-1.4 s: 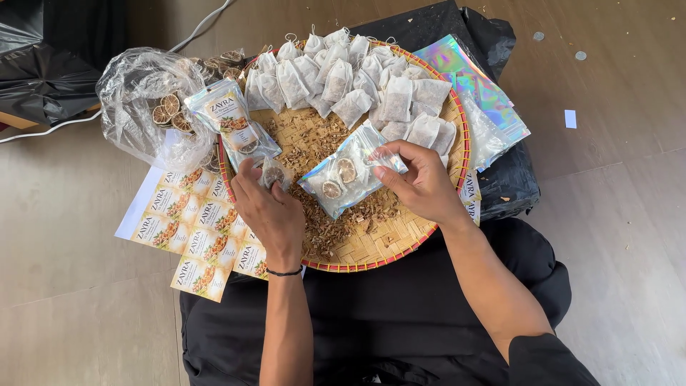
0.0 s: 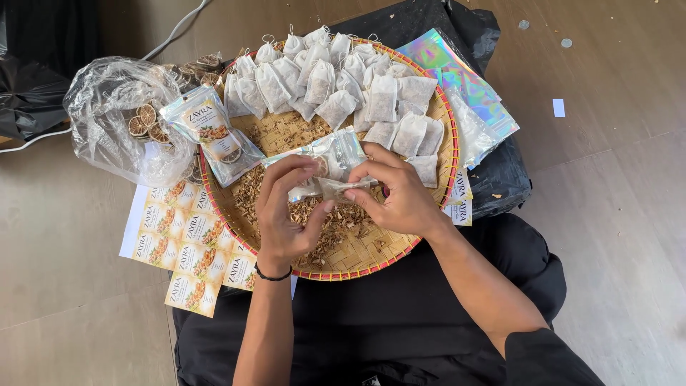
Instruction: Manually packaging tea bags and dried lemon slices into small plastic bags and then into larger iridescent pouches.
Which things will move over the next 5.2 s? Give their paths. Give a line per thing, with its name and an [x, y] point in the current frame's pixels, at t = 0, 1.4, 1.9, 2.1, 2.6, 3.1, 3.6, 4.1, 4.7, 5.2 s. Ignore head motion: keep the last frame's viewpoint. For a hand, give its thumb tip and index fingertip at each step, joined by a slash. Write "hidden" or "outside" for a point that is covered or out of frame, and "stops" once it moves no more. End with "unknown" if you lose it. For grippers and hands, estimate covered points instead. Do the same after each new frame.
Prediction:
iridescent pouch with clear front: [318, 161] [307, 180] [311, 183] [310, 182] [311, 183] [312, 185] [312, 187] stops
small plastic bag with tea bag and lemon slice: [334, 188] [382, 160] [367, 170] [359, 173] [362, 176] [355, 176] [347, 179] [345, 180] [346, 182] [344, 185]
left hand: [334, 196]/[315, 170] [336, 195]/[316, 152] [340, 199]/[329, 156] [349, 201]/[327, 153] [359, 204]/[334, 157] [356, 207]/[330, 154] [360, 205]/[333, 160] stops
right hand: [352, 189]/[352, 187] [397, 155]/[399, 149] [379, 170]/[378, 161] [371, 174]/[372, 166] [371, 181]/[377, 177] [363, 182]/[375, 183] [353, 184]/[361, 186] [358, 180]/[356, 178] [360, 189]/[358, 188] [364, 184]/[356, 181]

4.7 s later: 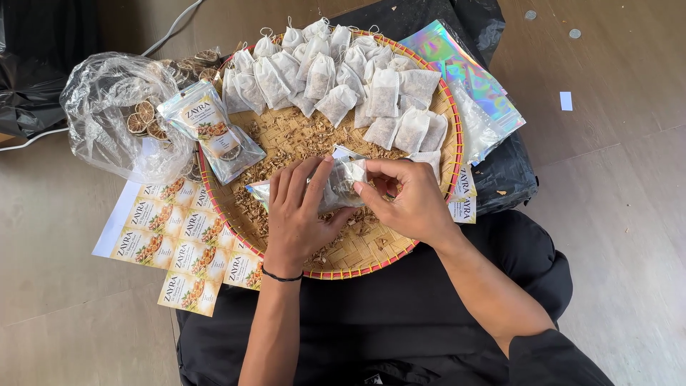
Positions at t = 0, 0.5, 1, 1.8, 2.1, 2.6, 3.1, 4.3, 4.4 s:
iridescent pouch with clear front: [309, 187] [308, 188] [311, 191] [312, 192] [312, 193] [308, 192] [309, 193] [337, 168] [344, 163]
small plastic bag with tea bag and lemon slice: [345, 180] [343, 183] [345, 185] [344, 188] [344, 190] [339, 190] [338, 192] [358, 158] [367, 153]
left hand: [356, 204]/[333, 158] [355, 203]/[334, 160] [354, 207]/[340, 164] [355, 210]/[341, 165] [354, 209]/[342, 166] [356, 200]/[338, 163] [355, 200]/[342, 168] [355, 196]/[301, 148] [359, 198]/[304, 145]
right hand: [360, 187]/[358, 186] [365, 182]/[357, 179] [364, 186]/[360, 182] [355, 189]/[353, 185] [354, 189]/[350, 187] [359, 185]/[341, 185] [348, 216]/[323, 188] [381, 166]/[373, 162] [389, 160]/[381, 156]

